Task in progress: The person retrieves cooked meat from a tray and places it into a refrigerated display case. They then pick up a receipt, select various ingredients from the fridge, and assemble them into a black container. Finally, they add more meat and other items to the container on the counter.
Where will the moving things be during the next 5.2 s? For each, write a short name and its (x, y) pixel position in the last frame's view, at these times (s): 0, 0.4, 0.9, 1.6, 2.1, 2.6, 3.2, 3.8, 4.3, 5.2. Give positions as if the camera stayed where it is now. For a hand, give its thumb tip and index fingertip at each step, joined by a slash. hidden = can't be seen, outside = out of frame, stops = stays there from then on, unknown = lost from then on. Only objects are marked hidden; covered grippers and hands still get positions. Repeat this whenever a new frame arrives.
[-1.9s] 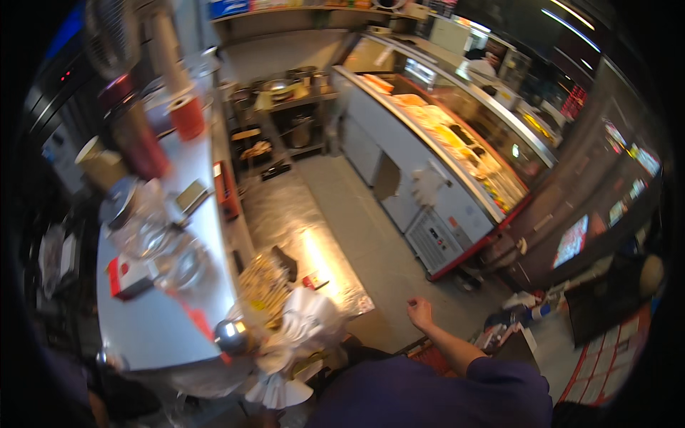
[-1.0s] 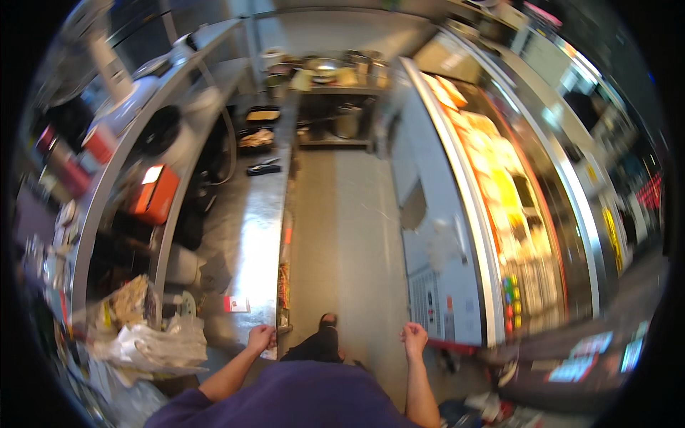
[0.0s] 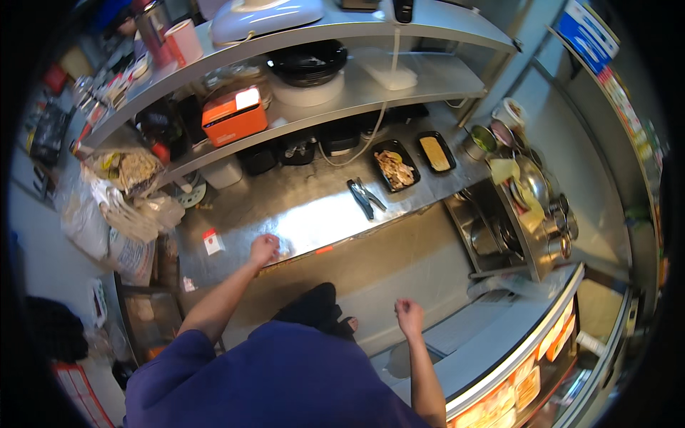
black plastic tray: hidden hidden hidden hidden (406, 178) (289, 230) (148, 305) (109, 336) (105, 341) (109, 347)
left hand: (278, 241)/(280, 241) (281, 178)/(282, 175) (266, 235)/(269, 235) (294, 244)/(294, 244) (382, 213)/(376, 206) (292, 263)/(279, 255) (151, 327)/(146, 322) (116, 359)/(119, 348) (112, 362)/(109, 352) (112, 364)/(110, 354)
right hand: (398, 303)/(399, 301) (327, 167)/(337, 161) (395, 164)/(396, 168) (373, 135)/(377, 130) (431, 196)/(430, 198) (324, 232)/(322, 225) (167, 290)/(170, 289) (117, 320)/(118, 315) (113, 338)/(115, 333) (116, 350)/(120, 349)

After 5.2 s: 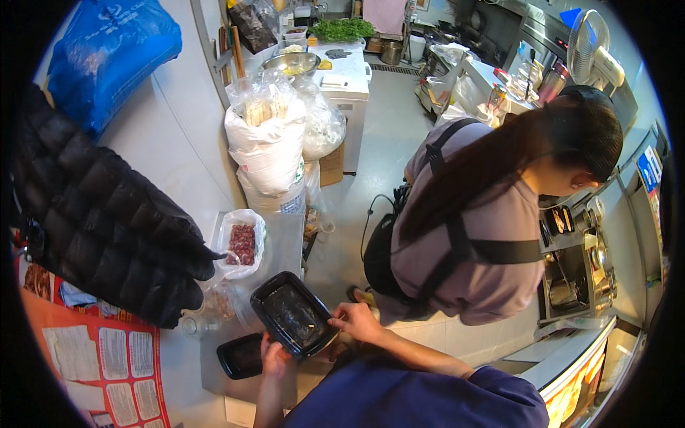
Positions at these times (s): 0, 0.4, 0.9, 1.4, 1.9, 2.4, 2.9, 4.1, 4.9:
black plastic tray: (294, 315) (281, 270) (309, 154) (343, 76) (393, 68) (402, 59) (412, 43) (442, 37) (446, 46)
left hand: (279, 341)/(274, 325) (269, 302)/(260, 288) (298, 169)/(290, 163) (332, 87)/(330, 85) (380, 69)/(382, 70) (394, 57)/(395, 58) (407, 40)/(407, 41) (435, 32)/(438, 35) (439, 41)/(443, 45)
right hand: (330, 320)/(338, 318) (316, 267)/(324, 265) (335, 156)/(340, 157) (365, 78)/(370, 80) (406, 71)/(409, 76) (433, 65)/(430, 71) (449, 69)/(442, 76) (437, 42)/(440, 42) (457, 51)/(458, 54)

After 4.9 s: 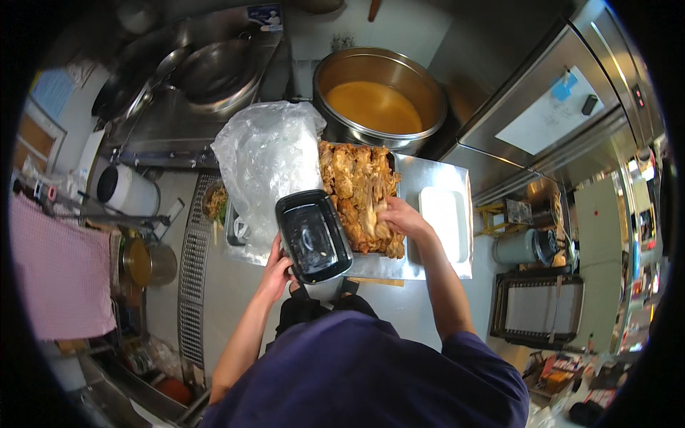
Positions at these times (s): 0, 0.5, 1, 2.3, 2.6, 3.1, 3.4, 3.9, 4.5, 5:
black plastic tray: (314, 235) (368, 235) (385, 238) (481, 351) (506, 391) (531, 403) (544, 407) (567, 393) (599, 344) (605, 302)
black plastic tray: hidden hidden hidden (471, 298) (520, 347) (551, 369) (565, 383) (574, 365) (592, 321) (590, 303)
piece of cooked chicken: (369, 209) (372, 234) (391, 237) (482, 352) (506, 392) (530, 404) (542, 408) (566, 394) (598, 346) (605, 303)
left hand: (291, 262)/(282, 232) (345, 263)/(333, 230) (361, 259)/(352, 229) (452, 299)/(466, 282) (513, 345)/(523, 333) (552, 363)/(556, 356) (566, 378)/(568, 372) (573, 366)/(573, 357) (590, 326)/(588, 317) (589, 311)/(586, 303)
right hand: (377, 217)/(374, 211) (398, 239)/(403, 238) (413, 248)/(417, 243) (474, 370)/(477, 372) (497, 405)/(497, 406) (522, 413)/(523, 415) (537, 415)/(537, 416) (562, 401)/(563, 402) (598, 353)/(599, 352) (607, 307)/(608, 305)

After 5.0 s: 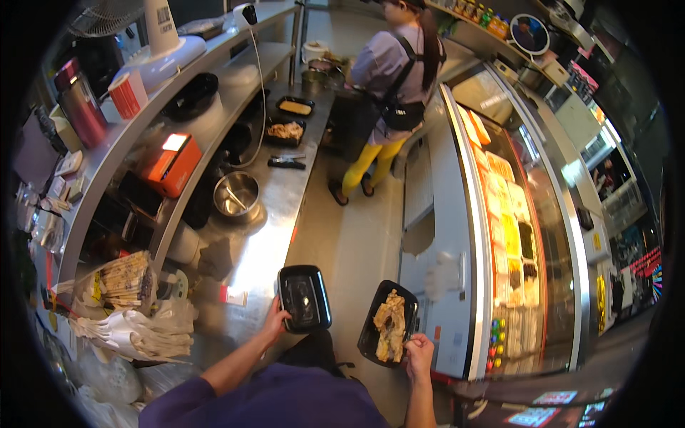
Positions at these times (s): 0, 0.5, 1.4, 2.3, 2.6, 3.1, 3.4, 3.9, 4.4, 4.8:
black plastic tray: (387, 323) (369, 189) (281, 119) (293, 104) (300, 85) (268, 66) (270, 66) (290, 75) (294, 84) (259, 64)
black plastic tray: (304, 299) (311, 216) (297, 194) (293, 193) (292, 197) (290, 210) (288, 204) (293, 167) (280, 90) hidden
piece of cooked chicken: (390, 325) (372, 194) (283, 122) stops
left hand: (288, 315)/(283, 292) (304, 237)/(290, 220) (311, 205)/(286, 213) (302, 207)/(280, 211) (298, 210)/(277, 211) (302, 218)/(284, 226) (300, 212)/(282, 219) (302, 174)/(280, 180) (295, 92)/(276, 95) (269, 60)/(262, 68)
right hand: (405, 342)/(411, 338) (390, 201)/(393, 197) (292, 116)/(291, 112) (300, 100)/(300, 96) (312, 80)/(316, 78) (282, 60)/(282, 60) (283, 60)/(283, 60) (304, 68)/(302, 67) (313, 76)/(312, 73) (281, 53)/(280, 55)

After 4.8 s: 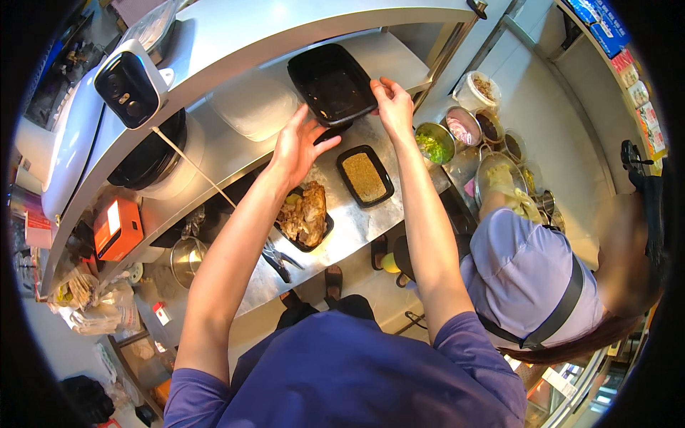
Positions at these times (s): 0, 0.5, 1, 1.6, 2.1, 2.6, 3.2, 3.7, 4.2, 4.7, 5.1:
black plastic tray: (332, 83) (325, 71) stops
black plastic noodle tray: (365, 177) (365, 177) (363, 175) (393, 191) (341, 228) (265, 258) (207, 271) (205, 277) (213, 268) (221, 273) (224, 280)
block of instant noodles: (364, 177) (364, 177) (362, 175) (389, 193) (335, 230) (265, 257) (209, 285) (215, 286) (232, 284) (241, 282) (241, 293)
steel mixing bowl: (188, 262) (188, 262) (188, 262) (198, 279) (213, 279) (214, 277) (200, 289) (205, 284) (221, 281) (226, 279) (229, 283)
small steel ladle: (197, 268) (197, 268) (197, 268) (197, 268) (197, 268) (218, 275) hidden hidden hidden hidden hidden
left hand: (308, 111)/(311, 107) (260, 295)/(260, 290) (227, 300)/(227, 297) (211, 301)/(207, 299) (221, 299)/(215, 300) (222, 270)/(222, 269) (214, 297)/(211, 292) (208, 292)/(207, 291) (213, 283)/(211, 281) (214, 291)/(210, 286) (217, 295)/(215, 288)
right hand: (379, 87)/(385, 84) (339, 226)/(344, 222) (381, 199)/(383, 204) (410, 220)/(415, 225) (372, 259)/(379, 265) (301, 275)/(310, 278) (230, 273)/(226, 272) (233, 278)/(227, 277) (247, 266)/(244, 264) (260, 275)/(258, 275) (270, 280)/(269, 279)

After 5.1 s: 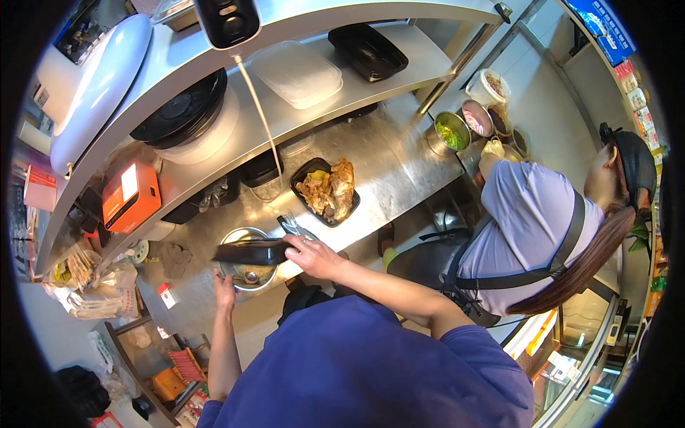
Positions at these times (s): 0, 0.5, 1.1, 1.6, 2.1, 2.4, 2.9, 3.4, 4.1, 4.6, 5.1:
black plastic noodle tray: (252, 253) (255, 240) (179, 216) hidden hidden hidden hidden hidden hidden hidden hidden
block of instant noodles: (257, 273) (240, 314) (210, 331) (257, 348) (294, 315) (298, 298) (307, 290) (311, 287) (307, 287) (302, 293) (256, 337)
steel mixing bowl: (247, 260) (230, 316) (206, 332) (253, 349) (288, 310) (297, 294) (307, 286) (313, 282) (309, 283) (304, 289) (259, 337)
small steel ladle: hidden (225, 334) (170, 354) (232, 357) (287, 312) (288, 299) (290, 294) (292, 291) (287, 292) (283, 298) hidden
clear storage box with orange latches: hidden hidden hidden hidden (269, 245) (268, 244) (263, 249) (263, 249) (267, 245) (267, 262) hidden
small clear plastic bag: hidden hidden hidden hidden (263, 240) (263, 240) (249, 232) hidden hidden hidden hidden
left hand: (230, 274)/(228, 267) (223, 338)/(219, 336) (197, 348)/(194, 348) (230, 349)/(229, 347) (273, 308)/(272, 304) (282, 290)/(282, 287) (297, 280)/(297, 278) (296, 279)/(296, 272) (295, 278)/(294, 276) (289, 286)/(288, 282) (238, 332)/(238, 325)
right hand: (297, 254)/(297, 253) (286, 252)/(292, 253) (188, 220)/(194, 227) (307, 317)/(312, 318) (288, 270)/(287, 264) (280, 277)/(280, 273) (260, 224)/(272, 210) (224, 233)/(228, 224) (287, 267)/(285, 262) (287, 263)/(287, 261) (324, 317)/(325, 316)

